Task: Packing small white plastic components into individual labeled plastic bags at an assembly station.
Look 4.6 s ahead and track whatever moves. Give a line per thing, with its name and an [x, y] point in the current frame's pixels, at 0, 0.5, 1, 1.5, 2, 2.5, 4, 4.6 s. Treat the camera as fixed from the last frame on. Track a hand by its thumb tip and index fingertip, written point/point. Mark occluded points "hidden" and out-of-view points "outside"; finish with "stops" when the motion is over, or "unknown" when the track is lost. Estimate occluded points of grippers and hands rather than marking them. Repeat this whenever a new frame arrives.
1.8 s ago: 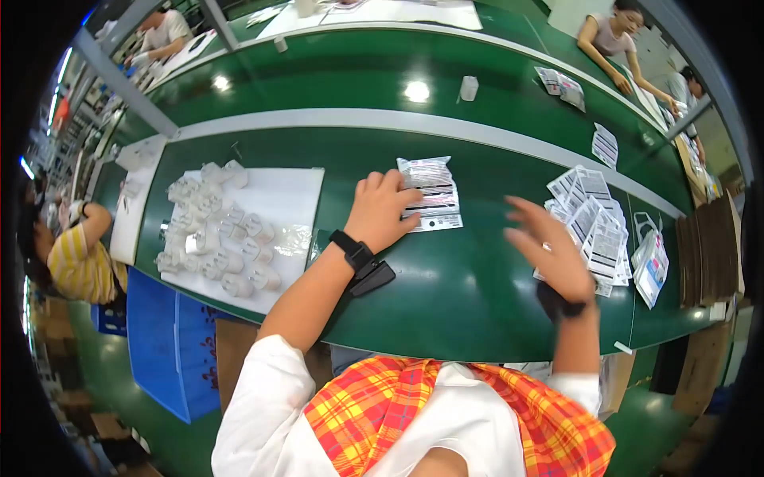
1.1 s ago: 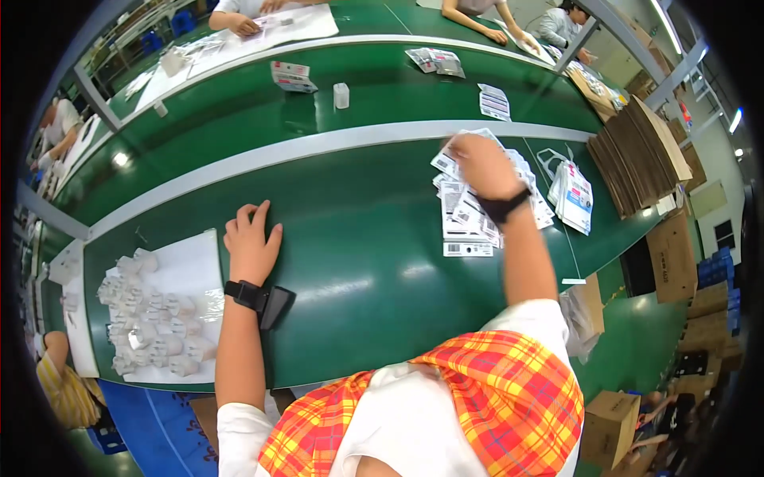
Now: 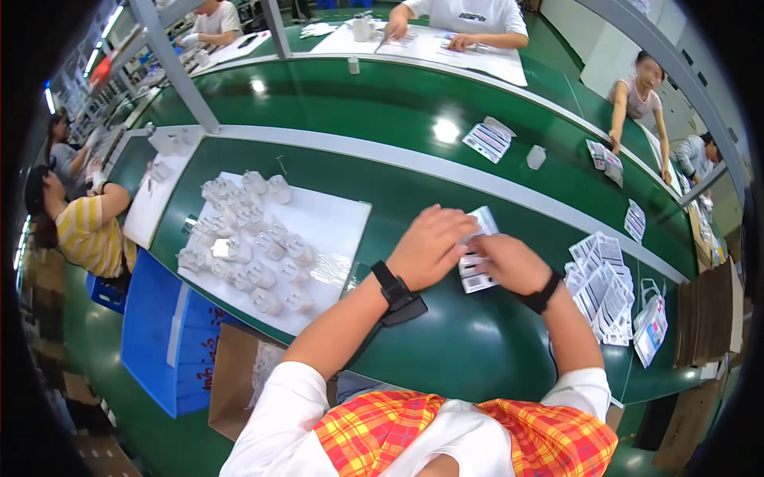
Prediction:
labeled plastic bag: [477, 250] [452, 249] [434, 245] [433, 226] [427, 217] [425, 210] [481, 204] [465, 229]
white USB charger: [536, 157] [536, 157] [528, 153] [447, 228] [451, 240] hidden hidden hidden
left hand: [462, 247]/[472, 222] [453, 272]/[458, 234] [431, 260]/[446, 239] [441, 248]/[446, 231] [446, 251]/[441, 216] [440, 242]/[441, 223] [454, 207]/[455, 208] [446, 256]/[456, 243]
right hand: [481, 268]/[474, 250] [515, 272]/[505, 259] [531, 152]/[539, 145] [456, 256]/[458, 220] [453, 252]/[460, 230] [448, 238]/[453, 235] [494, 203]/[485, 210] [461, 265]/[462, 260]

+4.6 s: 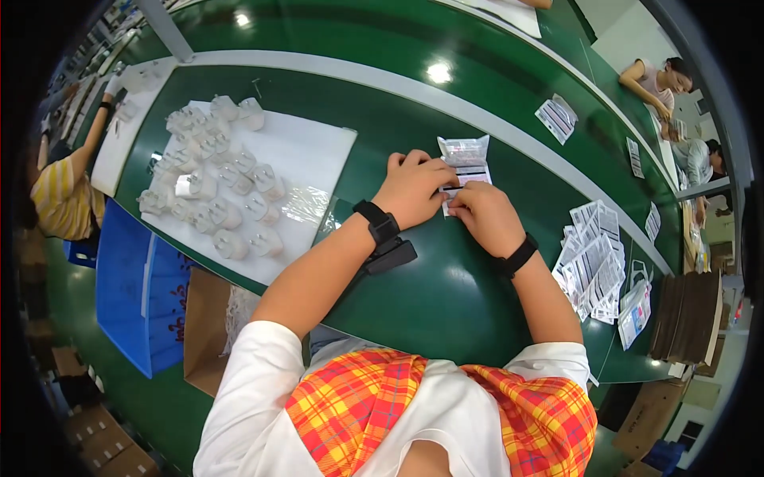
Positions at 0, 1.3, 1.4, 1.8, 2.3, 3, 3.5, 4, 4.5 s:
labeled plastic bag: [464, 171] [466, 175] [463, 173] [460, 155] [572, 94] stops
labeled plastic bag: hidden hidden hidden hidden hidden [533, 189] [447, 178] [463, 177] [450, 206]
white USB charger: [270, 184] [270, 184] [270, 184] [270, 184] [270, 184] [270, 184] [270, 184] [270, 184] [289, 132]
left hand: [440, 197]/[453, 184] [445, 201]/[450, 175] [440, 199]/[445, 173] [428, 186]/[432, 158] [427, 177]/[430, 144] [441, 170]/[449, 146] [447, 160]/[454, 146] [467, 206]/[474, 171] [457, 194]/[462, 170]
right hand: [456, 210]/[458, 204] [615, 276]/[624, 248] [575, 232]/[581, 198] [467, 157]/[480, 159] [600, 290]/[606, 279] [536, 223]/[534, 206] [456, 205]/[451, 186] [463, 222]/[449, 205] [300, 146]/[288, 113]

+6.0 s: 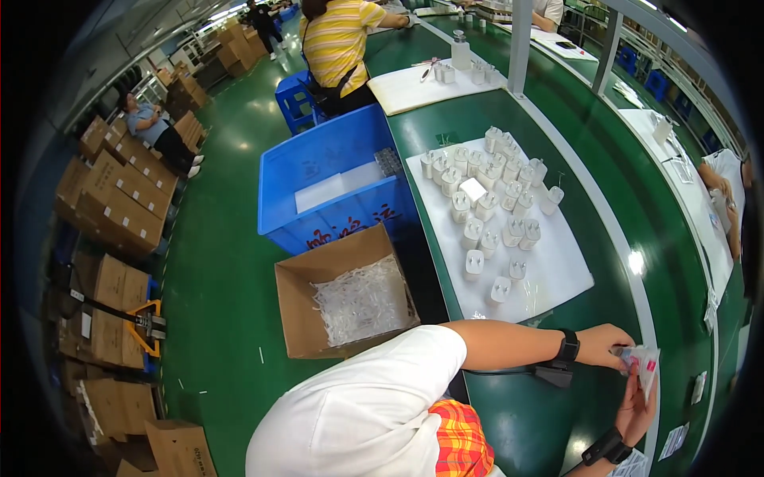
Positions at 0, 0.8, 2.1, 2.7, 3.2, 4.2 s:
labeled plastic bag: [640, 364] [618, 355] [627, 372] [628, 366] [684, 389] [684, 389]
left hand: [621, 368]/[632, 352] [587, 352]/[596, 362] [585, 369]/[596, 363] [585, 359]/[602, 348] [590, 349]/[608, 337] [606, 348]/[609, 347]
right hand: [655, 375]/[655, 362] [605, 399]/[604, 381] outside [611, 364]/[617, 370] outside [579, 371]/[587, 353]

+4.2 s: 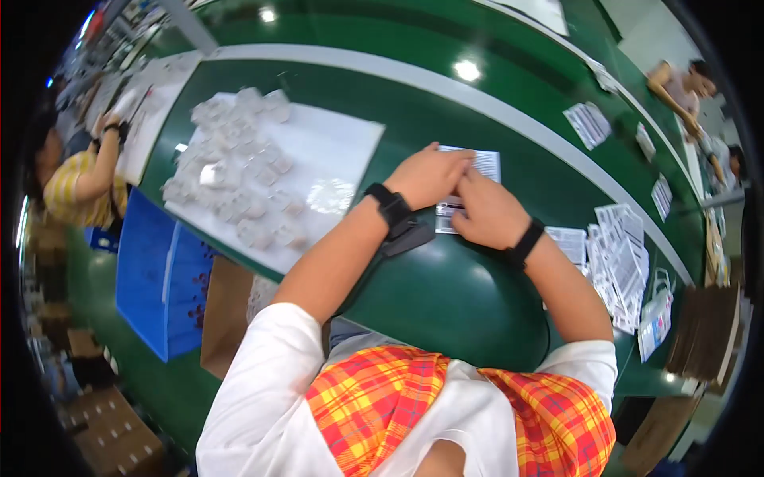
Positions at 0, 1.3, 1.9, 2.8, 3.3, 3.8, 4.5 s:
labeled plastic bag: [469, 185] [460, 171] [434, 143] [472, 154] [504, 144] [493, 173] [499, 179]
white USB charger: [286, 204] [510, 153] [453, 191] [462, 174] hidden hidden hidden
left hand: [465, 164]/[472, 158] [465, 184]/[479, 169] [453, 161]/[457, 141] [470, 151]/[470, 145] [473, 148]/[478, 147] [467, 196]/[481, 186] [471, 202]/[482, 187]
right hand: [458, 207]/[450, 186] [510, 143]/[512, 125] [459, 194]/[468, 160] [525, 154]/[513, 152] [524, 157]/[511, 151] [486, 206]/[483, 201] [638, 348]/[639, 347]

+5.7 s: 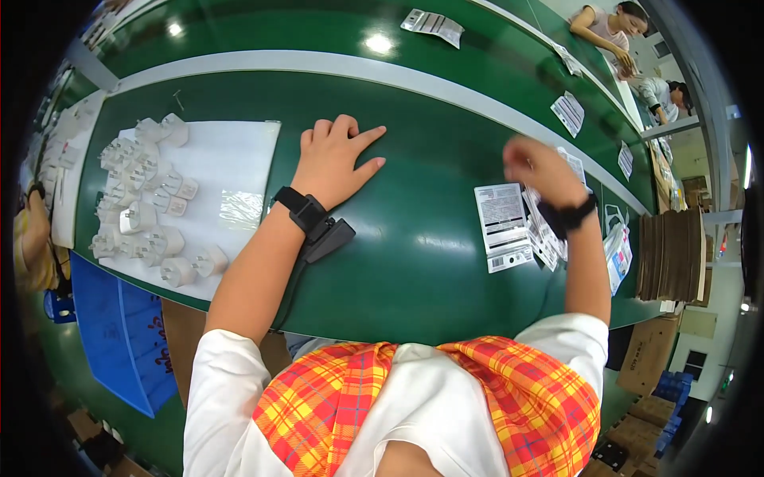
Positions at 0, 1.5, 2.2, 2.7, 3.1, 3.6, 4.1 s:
labeled plastic bag: [503, 227] [400, 166] [370, 153] [373, 138] [384, 148] [407, 135] [418, 116]
white USB charger: [210, 260] [210, 260] [427, 100] [401, 158] [399, 160] [397, 162] hidden
left hand: [375, 163]/[378, 133] [412, 197]/[411, 155] [385, 165]/[397, 147] [390, 157]/[391, 133] [381, 142]/[379, 109] [394, 138]/[393, 134] [392, 119]/[388, 127]
right hand: [509, 178]/[508, 159] [395, 236]/[379, 221] [432, 106]/[417, 68] [406, 177]/[421, 139] [403, 170]/[408, 148] [415, 142]/[410, 148] [442, 125]/[430, 115]

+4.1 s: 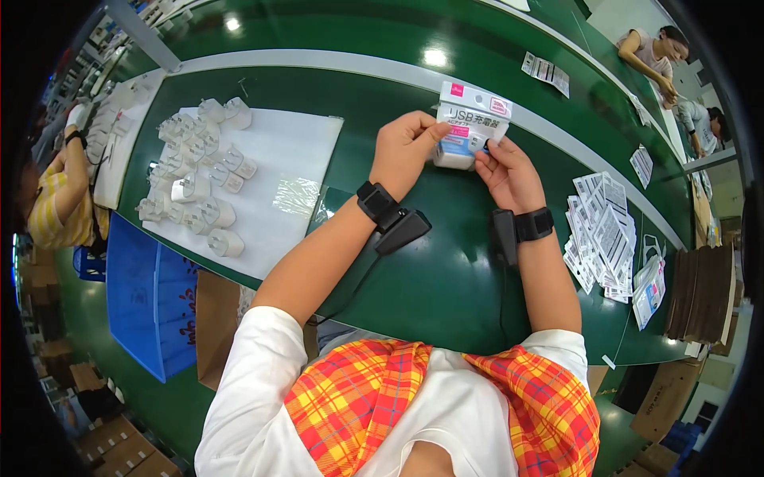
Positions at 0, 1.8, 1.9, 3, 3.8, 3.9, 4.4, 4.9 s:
labeled plastic bag: [470, 125] [476, 172] [475, 172] [547, 101] stops
labeled plastic bag: hidden hidden hidden hidden [492, 181] [445, 190] [438, 175] [446, 165]
left hand: [446, 127]/[442, 135] [459, 196]/[466, 184] [459, 195]/[466, 184] [436, 176]/[446, 147] [435, 156]/[443, 133] [438, 150]/[447, 131] [431, 134]/[438, 125] [447, 159]/[446, 144]
right hand: [491, 138]/[481, 127] [604, 373]/[601, 374] [601, 374]/[599, 376] [564, 119]/[577, 102] [501, 181]/[500, 180] [451, 174]/[449, 170] [444, 172]/[431, 157] [471, 219]/[452, 211]

